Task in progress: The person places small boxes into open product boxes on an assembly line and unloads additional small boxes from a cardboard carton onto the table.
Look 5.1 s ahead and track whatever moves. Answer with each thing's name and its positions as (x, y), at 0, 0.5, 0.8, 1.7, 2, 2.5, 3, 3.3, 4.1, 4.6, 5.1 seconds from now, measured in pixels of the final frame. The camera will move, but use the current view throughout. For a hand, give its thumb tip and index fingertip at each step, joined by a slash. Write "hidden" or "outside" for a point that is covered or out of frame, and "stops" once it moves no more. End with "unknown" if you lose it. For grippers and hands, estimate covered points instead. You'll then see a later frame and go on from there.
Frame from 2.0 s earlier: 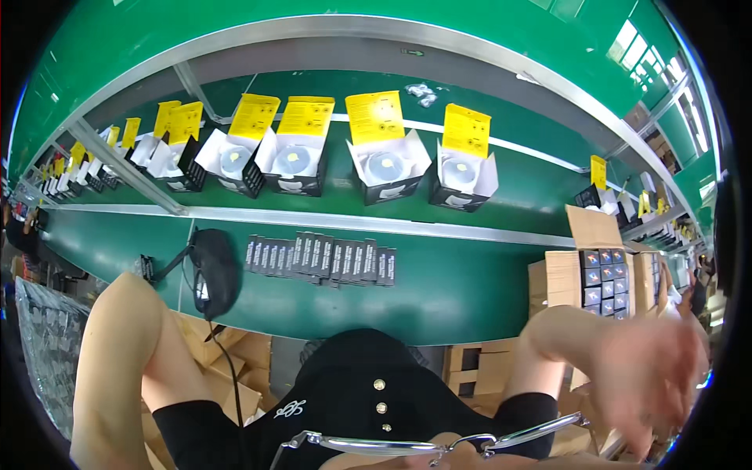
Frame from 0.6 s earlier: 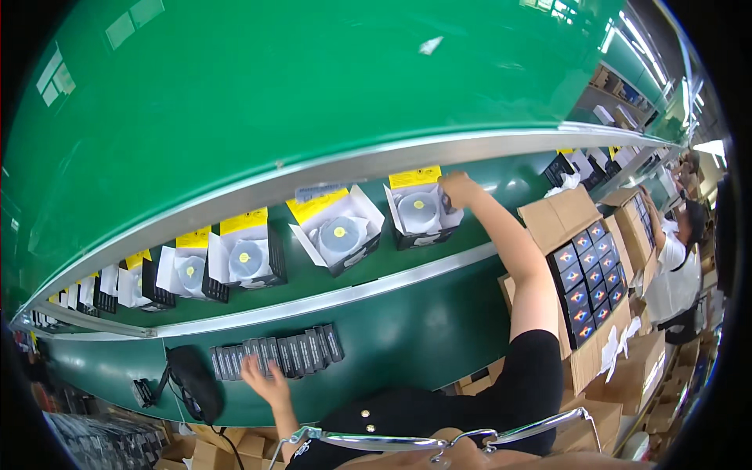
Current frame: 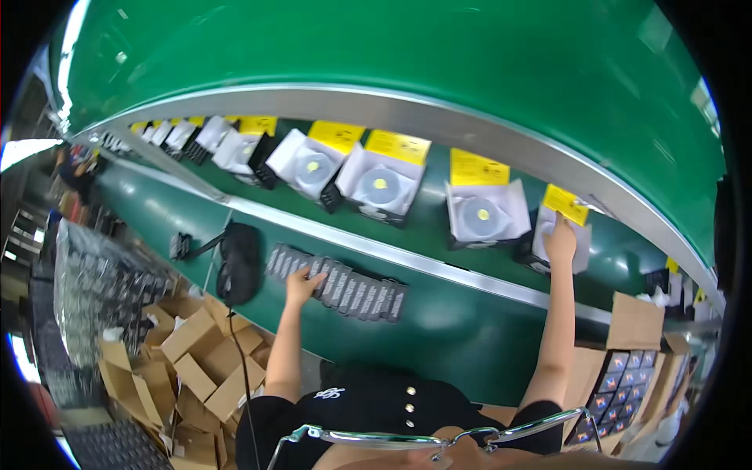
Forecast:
small black box: (315, 269) (386, 280) (527, 201) (521, 216) (521, 216) (521, 216) (521, 216) (521, 216) hidden hidden hidden
small black box: hidden hidden (317, 267) (306, 250) (362, 224) (384, 206) (406, 189) stops
small black box: hidden hidden hidden hidden hidden (283, 265) (249, 232) (324, 177) hidden hidden hidden
small black box: hidden hidden hidden hidden hidden hidden hidden (287, 263) (245, 150) hidden hidden
small black box: hidden hidden hidden hidden hidden hidden hidden hidden hidden (265, 248) (205, 203)
left hand: (322, 275)/(313, 273) (376, 300)/(370, 274) (326, 275)/(300, 258) (314, 266)/(301, 247) (339, 273)/(312, 238) (300, 273)/(291, 267) (290, 257)/(275, 234) (295, 274)/(289, 258) (272, 253)/(261, 227) (262, 254)/(266, 246) (208, 216)/(201, 199)
right hand: (544, 231)/(554, 214) (396, 295)/(410, 253) (533, 211)/(533, 188) (442, 237)/(451, 208) (371, 239)/(390, 205) (440, 196)/(443, 192) (296, 241)/(309, 207) (354, 183)/(369, 159) (256, 161)/(263, 138) (300, 148)/(302, 139) (242, 173)/(249, 158)

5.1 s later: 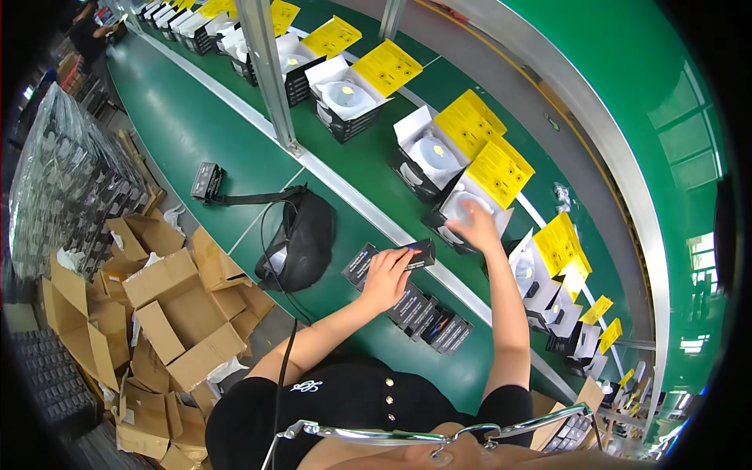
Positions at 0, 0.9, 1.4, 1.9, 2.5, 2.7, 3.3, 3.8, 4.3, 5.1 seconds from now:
row of small black boxes: (407, 301) (407, 301) (407, 301) (381, 269) (382, 268) (390, 278) (377, 268) stops
left hand: (410, 272)/(415, 251) (345, 315)/(352, 304) (327, 298)/(321, 271) (353, 255)/(332, 226) (361, 271)/(345, 241) (364, 277)/(349, 249) (418, 326)/(421, 291) (413, 320)/(419, 285) (405, 307)/(406, 275) (366, 279)/(373, 274)
right hand: (457, 229)/(462, 209) (463, 175)/(464, 168) (454, 260)/(470, 248) (417, 326)/(450, 317) (427, 337)/(460, 322) (435, 344)/(465, 328) (422, 339)/(455, 328) (417, 336)/(443, 324) (405, 330)/(438, 321) (384, 320)/(421, 313)

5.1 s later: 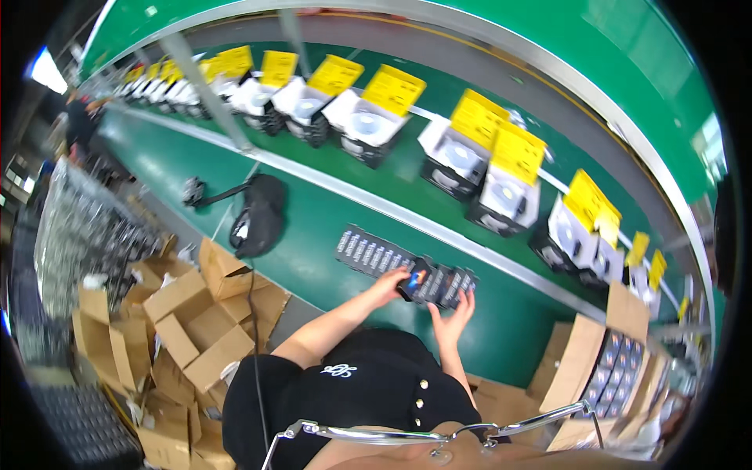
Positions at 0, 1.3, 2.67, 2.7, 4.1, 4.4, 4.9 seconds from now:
left hand: (407, 273)/(413, 269) (409, 277)/(408, 263) (319, 244)/(323, 238) (314, 242)/(318, 236) (251, 212)/(247, 195) (244, 212)/(241, 197) (240, 216)/(238, 200)
right hand: (431, 306)/(464, 291) (414, 300)/(434, 279) (395, 130)/(407, 113) (395, 135)/(406, 120) (332, 117)/(340, 106) (337, 119)/(340, 107) (343, 124)/(347, 125)

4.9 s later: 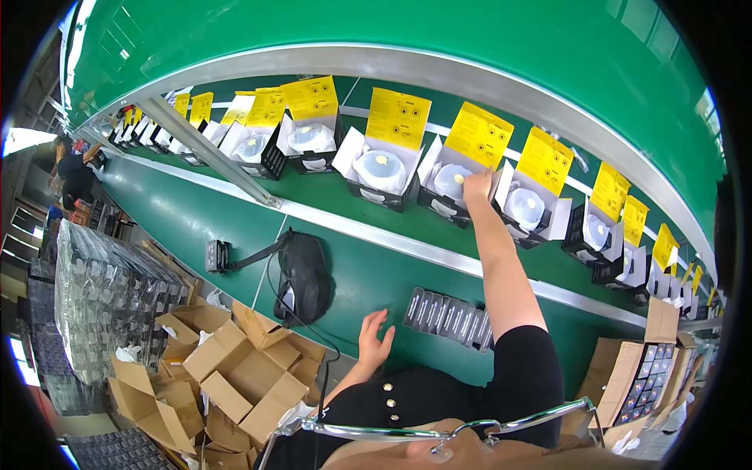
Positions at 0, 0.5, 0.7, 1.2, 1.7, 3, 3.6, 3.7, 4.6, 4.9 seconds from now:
small black box: hidden hidden hidden hidden hidden hidden (398, 319) (390, 315) (402, 308) (400, 302)
left hand: (392, 327)/(385, 309) (261, 372)/(375, 233) outside/(509, 396) outside/(555, 462) outside (400, 350)/(398, 330) (393, 335)/(393, 315) (393, 332)/(393, 311) (368, 327)/(376, 309) (353, 334)/(358, 310)
right hand: (473, 182)/(475, 180) (497, 279)/(512, 265) (521, 319)/(534, 311) (519, 331)/(532, 322) (500, 335)/(513, 327) (437, 332)/(462, 314) (393, 335)/(408, 316) (391, 336)/(401, 314) (398, 322)/(417, 309) (392, 317)/(419, 304)

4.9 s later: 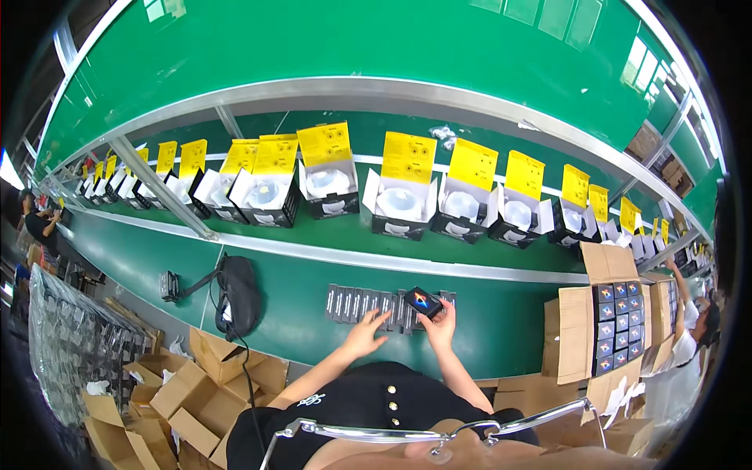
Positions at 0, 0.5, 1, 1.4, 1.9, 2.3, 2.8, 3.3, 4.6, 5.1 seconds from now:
small black box: (423, 302) (432, 205) (425, 203) (421, 202) (421, 202) (421, 202) (421, 202) (421, 202) hidden hidden
small black box: hidden hidden (345, 306) (325, 249) (343, 165) (340, 170) (337, 176) stops
small black box: hidden hidden hidden hidden (301, 292) (296, 292) (281, 222) hidden hidden hidden
small black box: hidden hidden hidden hidden hidden hidden hidden (283, 287) (236, 196) (248, 202)
left hand: (385, 339)/(389, 313) (374, 334)/(365, 302) (353, 319)/(343, 303) (321, 268)/(318, 251) (309, 300)/(291, 289) (298, 300)/(295, 295) (285, 270)/(267, 251) (293, 299)/(290, 299) (242, 278)/(236, 266) (237, 285)/(233, 274)
right hand: (419, 316)/(440, 300) (435, 224)/(447, 199) (418, 202)/(420, 199) (344, 247)/(352, 234) (352, 175)/(349, 161) (353, 183)/(354, 181) (284, 223)/(292, 205) (304, 201)/(305, 191) (249, 197)/(254, 183) (264, 200)/(268, 188)

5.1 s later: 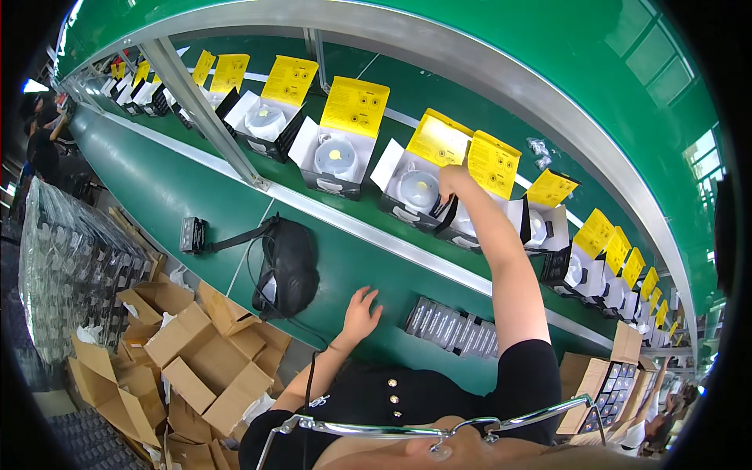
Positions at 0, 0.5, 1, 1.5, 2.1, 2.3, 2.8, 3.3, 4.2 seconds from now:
small black box: (444, 207) (452, 211) (462, 217) stops
small black box: hidden hidden (481, 337) (476, 330) (471, 330) (471, 330) (471, 330) (422, 320) (413, 320)
row of small black boxes: (457, 329) (457, 329) (457, 329) (451, 343) (445, 340) (386, 330) stops
left hand: (381, 307)/(377, 291) (368, 308)/(364, 291) (369, 337)/(369, 313) (417, 347)/(437, 322) (415, 338)/(437, 326) (416, 340)/(436, 323) (387, 330)/(404, 310) (373, 330)/(391, 309) (345, 330)/(356, 299)
right hand: (447, 202)/(451, 185) (443, 203)/(447, 193) (477, 309)/(499, 302) (451, 351)/(486, 324) (449, 348)/(468, 325) (447, 346)/(465, 325) (421, 338)/(433, 317) (406, 340)/(428, 314) (399, 342)/(428, 321)

